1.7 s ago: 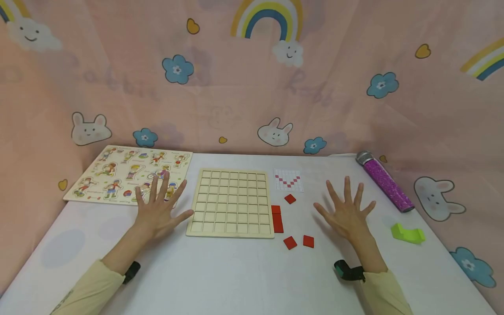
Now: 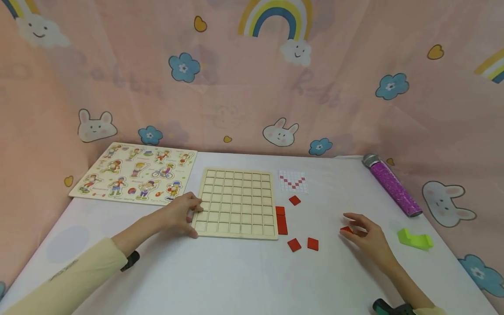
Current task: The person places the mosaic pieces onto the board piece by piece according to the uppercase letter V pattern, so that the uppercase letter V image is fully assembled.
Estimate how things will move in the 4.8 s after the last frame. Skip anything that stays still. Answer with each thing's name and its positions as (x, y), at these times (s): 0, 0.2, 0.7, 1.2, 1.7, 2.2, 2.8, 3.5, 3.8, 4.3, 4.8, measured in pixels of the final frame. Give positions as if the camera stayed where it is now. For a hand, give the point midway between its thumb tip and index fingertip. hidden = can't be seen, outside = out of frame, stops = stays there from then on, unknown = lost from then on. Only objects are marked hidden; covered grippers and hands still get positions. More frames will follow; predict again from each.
red square mosaic tile: (346, 230) (346, 232) (344, 229) (342, 227) (335, 222) (324, 221) (305, 216) (280, 213) (265, 216) (250, 217) (244, 218)
right hand: (348, 221) (350, 225) (351, 227) (352, 225) (346, 220) (335, 218) (317, 213) (289, 210) (275, 213) (259, 214) (253, 214)

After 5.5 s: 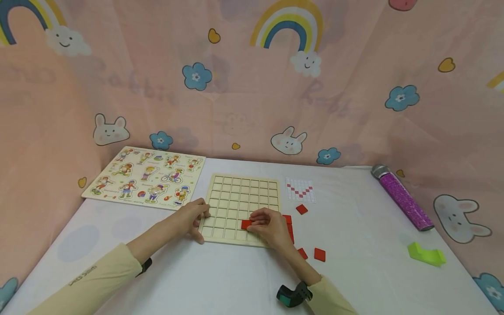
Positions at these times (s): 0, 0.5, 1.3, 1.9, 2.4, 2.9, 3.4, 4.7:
red square mosaic tile: (320, 255) (320, 255) (320, 255) (320, 255) (320, 255) (320, 255) (319, 252) (308, 224)
right hand: (256, 222) (256, 221) (253, 221) (277, 220) (316, 229) (328, 247) (329, 248) (321, 221)

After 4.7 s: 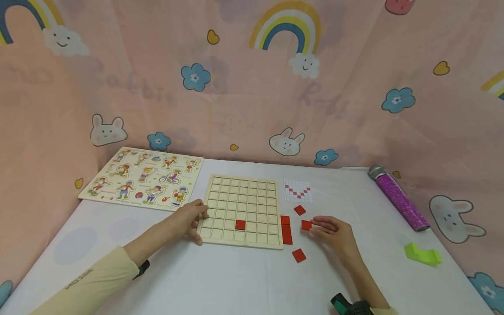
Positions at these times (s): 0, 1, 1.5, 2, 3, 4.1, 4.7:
red square mosaic tile: (306, 225) (260, 214) (240, 214) (234, 215) stops
right hand: (319, 222) (272, 211) (251, 211) (245, 212) (244, 209) (310, 250) (308, 243)

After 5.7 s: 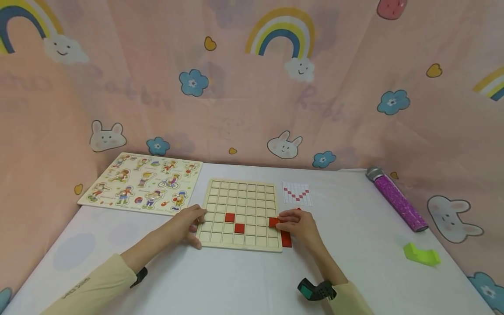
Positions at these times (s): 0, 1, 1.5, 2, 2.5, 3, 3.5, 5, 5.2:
red square mosaic tile: (274, 222) (234, 207) (226, 208) (221, 208) stops
red square mosaic tile: (298, 212) (298, 212) (298, 212) (298, 212) (298, 212) (298, 212) (298, 212) (281, 200) (275, 199)
right hand: (285, 218) (244, 204) (235, 204) (232, 203) (249, 201) (283, 200) (309, 209) (293, 197) (287, 196)

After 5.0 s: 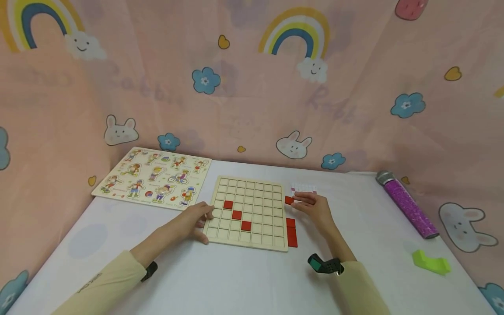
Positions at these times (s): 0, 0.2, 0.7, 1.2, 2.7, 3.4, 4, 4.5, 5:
red square mosaic tile: (289, 200) (283, 199) (265, 196) (244, 193) (220, 195) stops
right hand: (301, 198) (294, 196) (276, 193) (255, 191) (242, 190) (306, 229) (304, 241) stops

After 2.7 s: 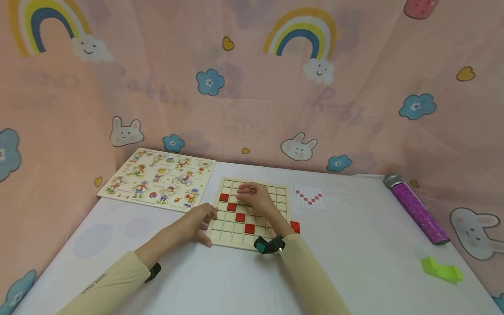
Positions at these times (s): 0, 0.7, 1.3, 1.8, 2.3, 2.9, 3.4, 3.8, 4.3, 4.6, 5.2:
red square mosaic tile: (297, 246) (297, 246) (297, 247) (296, 251) (300, 249) (292, 237) (286, 223) (278, 219) (271, 219) (267, 221) (264, 221)
right hand: (246, 192) (310, 232) (308, 245) (307, 248) (310, 247) (302, 236) (296, 221) (288, 218) (280, 218) (278, 219) (275, 218)

